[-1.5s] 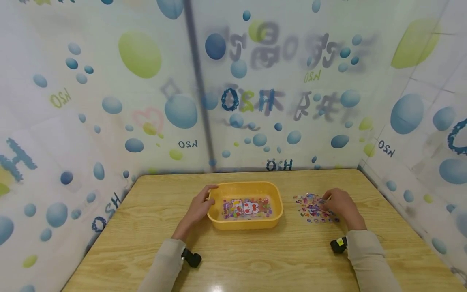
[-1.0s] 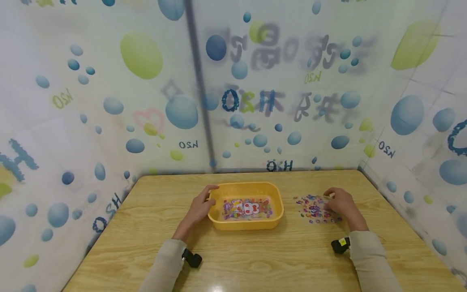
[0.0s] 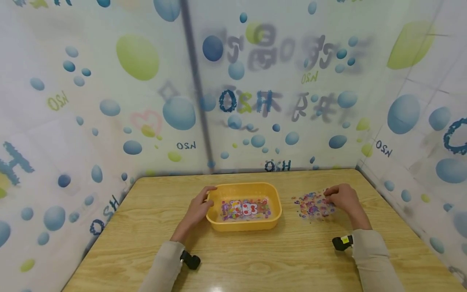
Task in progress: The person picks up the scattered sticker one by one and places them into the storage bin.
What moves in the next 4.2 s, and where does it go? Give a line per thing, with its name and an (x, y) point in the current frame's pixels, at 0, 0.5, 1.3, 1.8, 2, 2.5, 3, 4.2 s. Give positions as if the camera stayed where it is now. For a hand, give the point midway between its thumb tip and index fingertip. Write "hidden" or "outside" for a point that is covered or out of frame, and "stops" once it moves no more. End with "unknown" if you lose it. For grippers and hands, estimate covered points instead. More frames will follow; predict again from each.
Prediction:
clear sheet of pink and multicolored stickers: (314, 204) (313, 201) (312, 194) (311, 191) (310, 191) (305, 190) (294, 189) (253, 200)
right hand: (323, 197) (323, 193) (319, 185) (317, 182) (315, 181) (311, 180) (300, 180) (253, 182)

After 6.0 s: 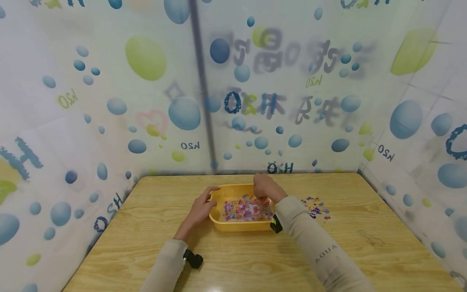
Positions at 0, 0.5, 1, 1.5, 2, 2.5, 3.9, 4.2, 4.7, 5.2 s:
right hand: (254, 195) (257, 198) (256, 203) (254, 204) (256, 200) (266, 198) (302, 200) (311, 201) (319, 204) (318, 210)

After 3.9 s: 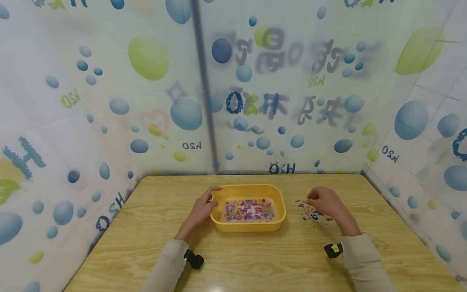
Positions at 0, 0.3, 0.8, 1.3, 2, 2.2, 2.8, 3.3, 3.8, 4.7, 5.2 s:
clear sheet of purple and yellow stickers: (312, 211) (312, 211) (312, 211) (312, 210) (312, 212) (311, 212) (312, 211) (312, 207) (314, 197) (305, 188) (293, 186)
right hand: (304, 201) (313, 202) (321, 205) (320, 212) (320, 212) (321, 208) (318, 207) (320, 204) (321, 195) (311, 186) (297, 183)

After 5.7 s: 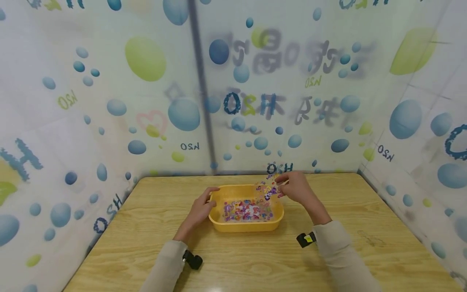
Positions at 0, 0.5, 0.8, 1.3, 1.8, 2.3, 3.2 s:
clear sheet of purple and yellow stickers: (271, 188) (257, 197) (252, 203) (248, 208) (245, 209) stops
right hand: (273, 184) (257, 190) (248, 191) (249, 196) (254, 202) (254, 205) (253, 210)

